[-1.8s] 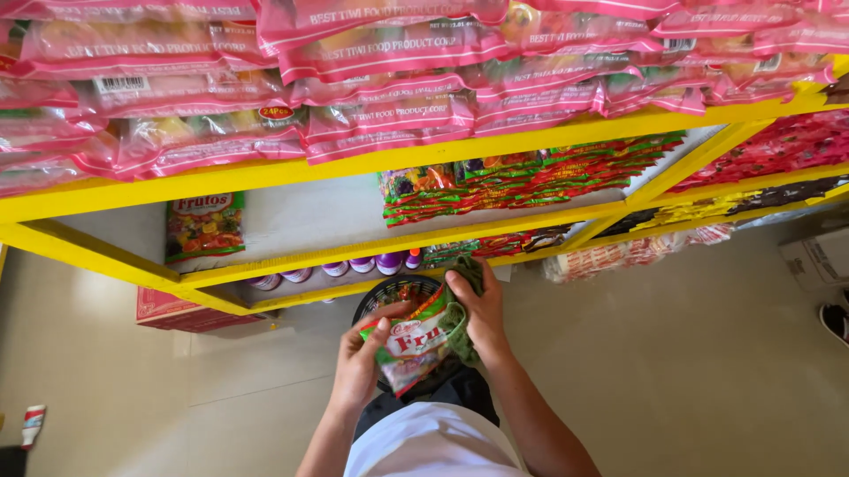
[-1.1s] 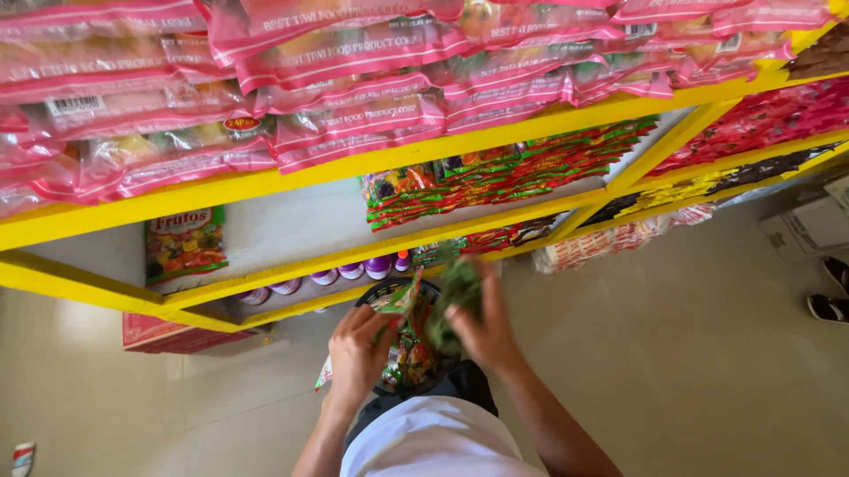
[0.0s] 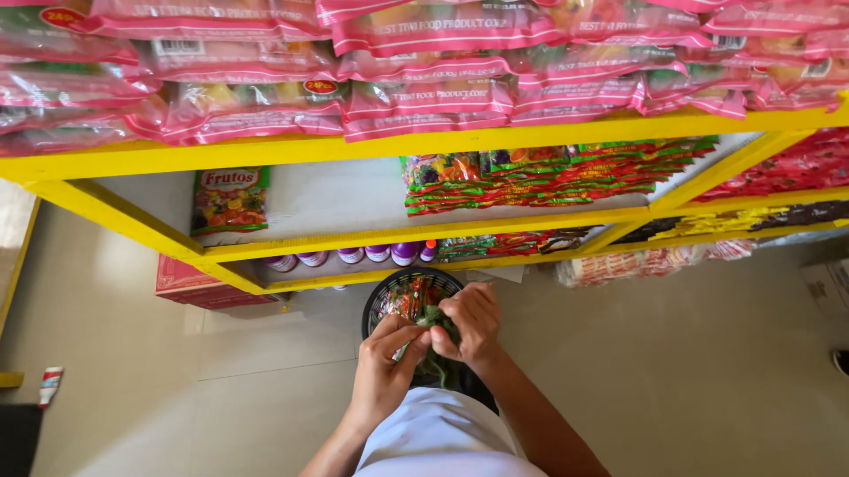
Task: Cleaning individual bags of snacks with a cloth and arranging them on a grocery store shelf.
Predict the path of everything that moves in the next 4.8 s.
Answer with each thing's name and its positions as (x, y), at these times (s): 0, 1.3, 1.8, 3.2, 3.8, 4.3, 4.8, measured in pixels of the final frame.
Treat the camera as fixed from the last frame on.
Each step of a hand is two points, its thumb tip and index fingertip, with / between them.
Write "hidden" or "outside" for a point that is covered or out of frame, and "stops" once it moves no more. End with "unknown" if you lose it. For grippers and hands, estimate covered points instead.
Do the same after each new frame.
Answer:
Frutos candy bag: (411, 339) (376, 351) (329, 322) (399, 295) (436, 288) (454, 300) (456, 304)
green cloth: (438, 334) (406, 327) (343, 348) (417, 262) (493, 292) (515, 293) (539, 292)
left hand: (427, 340)/(431, 336) (394, 385)/(377, 318) (325, 342)/(345, 323) (379, 302)/(405, 280) (421, 298)/(433, 281) (469, 336)/(469, 316) (460, 346)/(466, 314)
right hand: (430, 323)/(439, 308) (381, 285)/(380, 282) (350, 335)/(346, 279) (416, 274)/(418, 235) (492, 271)/(487, 253) (512, 281)/(507, 262) (567, 266)/(554, 259)

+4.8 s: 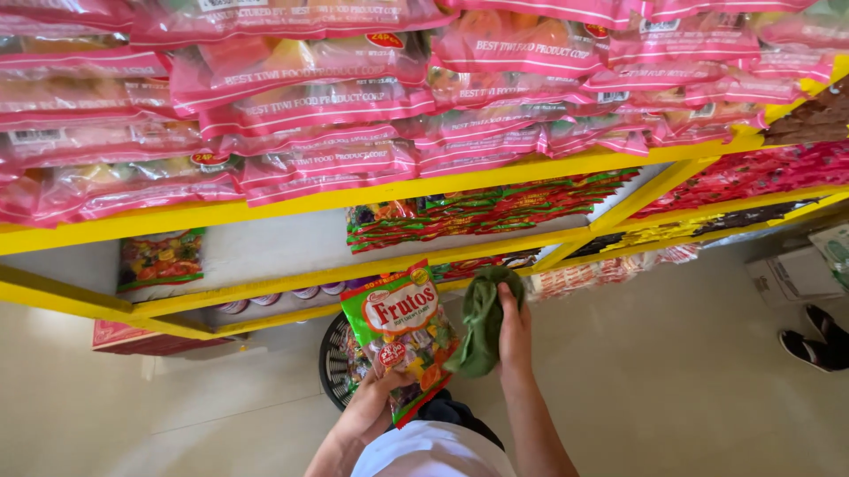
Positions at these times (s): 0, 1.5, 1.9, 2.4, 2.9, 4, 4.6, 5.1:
Frutos candy bag: (402, 338) (382, 324) (399, 339) (401, 336) (395, 329) (394, 323) (390, 325) (407, 327)
green cloth: (484, 318) (399, 338) (434, 313) (439, 302) (440, 314) (449, 333) (441, 322) (457, 330)
left hand: (407, 383)/(413, 347) (400, 384)/(407, 348) (409, 390)/(420, 353) (411, 389)/(419, 343) (407, 383)/(417, 351) (404, 382)/(412, 344) (406, 387)/(414, 346) (409, 393)/(423, 362)
right hand: (507, 290)/(497, 282) (401, 340)/(399, 305) (433, 300)/(430, 276) (443, 297)/(439, 269) (438, 310)/(435, 284) (450, 299)/(445, 273) (440, 309)/(436, 281) (458, 294)/(455, 264)

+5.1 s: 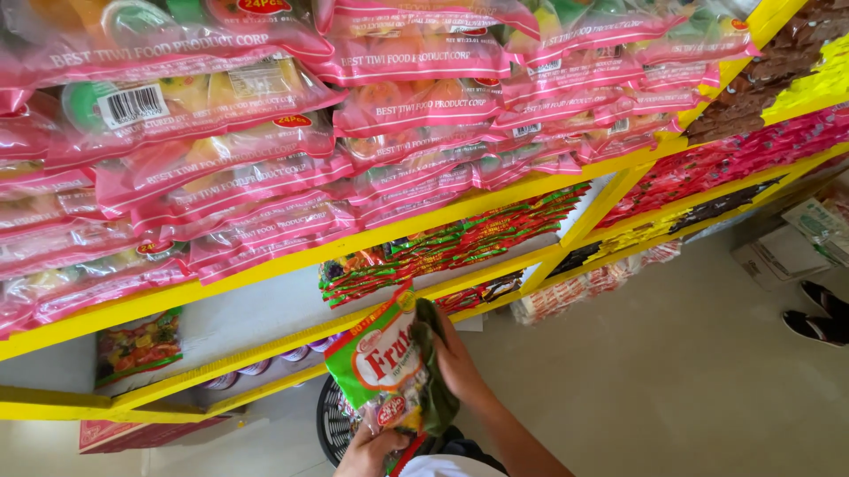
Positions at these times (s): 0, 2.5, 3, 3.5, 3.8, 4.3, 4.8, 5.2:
Frutos candy bag: (386, 375) hidden hidden (367, 379) (368, 376) (363, 367) (379, 356) (400, 368)
green cloth: (434, 371) (389, 378) (402, 389) (392, 371) (381, 353) (389, 352) (415, 347) (439, 333)
right hand: (429, 334)/(424, 304) (378, 396)/(380, 385) (388, 398)/(393, 371) (392, 394)/(388, 355) (382, 363)/(374, 331) (376, 333)/(370, 300) (395, 299)/(388, 271) (415, 292)/(410, 280)

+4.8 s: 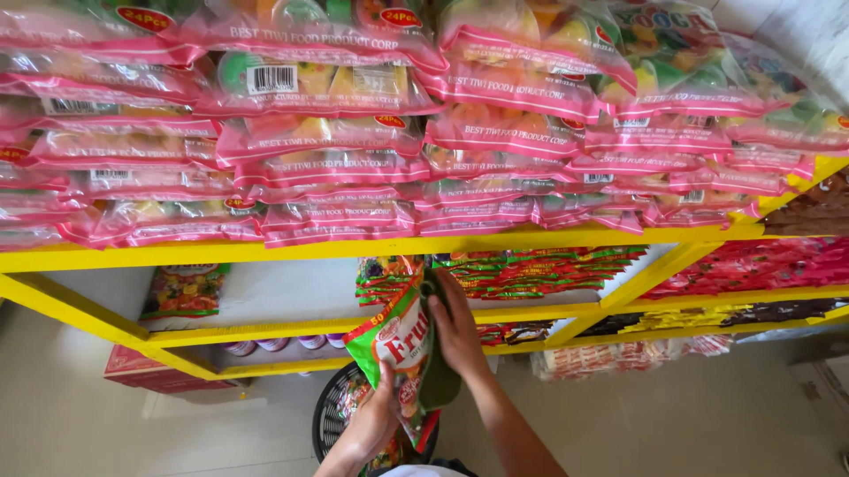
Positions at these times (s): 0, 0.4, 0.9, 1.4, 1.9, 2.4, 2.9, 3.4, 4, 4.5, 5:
Frutos candy bag: (401, 355) (417, 372) (449, 379) (437, 386) (428, 384) (437, 395) (452, 395) (425, 397) (417, 390) (411, 381) (394, 398)
green cloth: (436, 355) (462, 349) (517, 300) (454, 331) (449, 327) (469, 325) (469, 319) (470, 335) (443, 350) (453, 330) (414, 348)
left hand: (385, 365)/(422, 351) (375, 364)/(409, 350) (404, 347)/(445, 337) (414, 354)/(445, 338) (405, 366)/(440, 354) (400, 366)/(442, 355) (396, 411)/(450, 362) (401, 376)/(432, 375) (385, 371)/(426, 364) (379, 377)/(415, 366) (373, 397)/(403, 387)
right hand: (429, 305)/(429, 277) (449, 304)/(447, 292) (551, 300)/(556, 278) (440, 342)/(452, 323) (443, 338)/(452, 315) (450, 339)/(459, 298) (448, 313)/(454, 302) (459, 329)/(468, 305) (436, 371)/(449, 337) (448, 345)/(454, 314) (414, 362)/(415, 328)

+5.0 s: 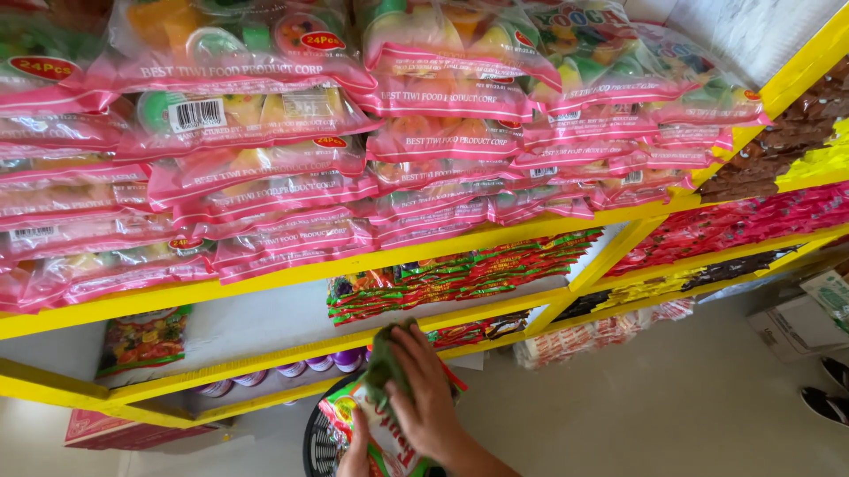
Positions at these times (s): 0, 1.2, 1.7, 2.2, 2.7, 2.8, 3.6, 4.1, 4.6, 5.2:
Frutos candy bag: (378, 417) hidden hidden (403, 418) (408, 402) (410, 402) (401, 440) (408, 440) (414, 439) (386, 462)
green cloth: (386, 367) (385, 373) (374, 389) (439, 355) (471, 350) (474, 342) (417, 396) (448, 383) (456, 375) (403, 416)
right hand: (387, 382)/(385, 346) (388, 397)/(389, 354) (371, 416)/(372, 370) (433, 355)/(424, 343) (461, 344)/(462, 328) (462, 350)/(471, 331) (414, 407)/(414, 385) (450, 370)/(448, 353) (465, 347)/(455, 353) (387, 406)/(395, 387)

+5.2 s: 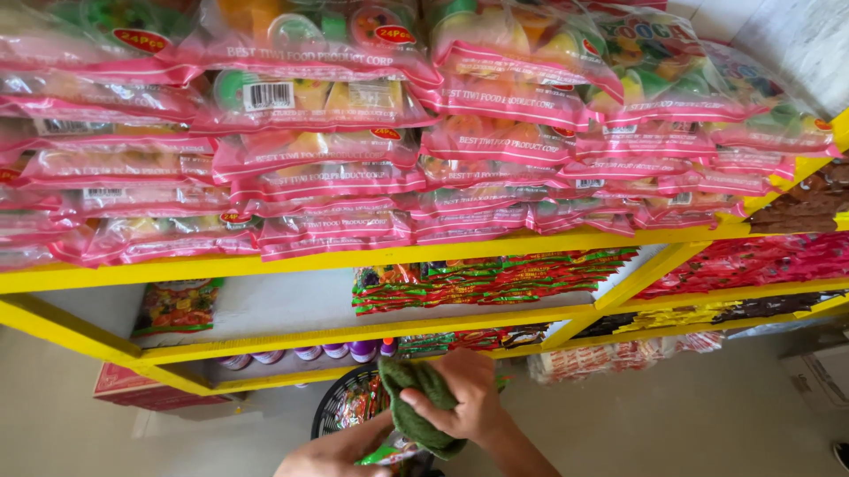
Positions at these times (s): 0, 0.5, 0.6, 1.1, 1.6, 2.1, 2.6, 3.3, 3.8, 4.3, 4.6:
Frutos candy bag: (395, 448) (399, 472) (403, 467) (391, 402) (387, 408) (412, 416) (422, 386) (385, 407) (385, 420) (411, 427) (414, 433)
green cloth: (418, 404) (394, 415) (405, 396) (387, 377) (383, 380) (445, 329) (471, 325) (410, 382) (408, 412) (456, 414) (468, 419)
left hand: (390, 474)/(417, 417) (408, 466)/(418, 451) (403, 456)/(416, 433) (375, 381)/(402, 366) (375, 402)/(401, 392) (382, 408)/(403, 400) (386, 370)/(394, 392) (387, 394)/(393, 386) (388, 419)/(398, 420) (395, 429)/(406, 429) (396, 432)/(410, 427)
right hand: (403, 392)/(412, 375) (390, 406)/(398, 397) (409, 380)/(408, 368) (394, 395)/(393, 357) (383, 407)/(379, 371) (446, 333)/(447, 307) (471, 322)/(476, 302) (411, 419)/(408, 363) (404, 430)/(396, 392) (448, 426)/(445, 400) (461, 435)/(455, 404)

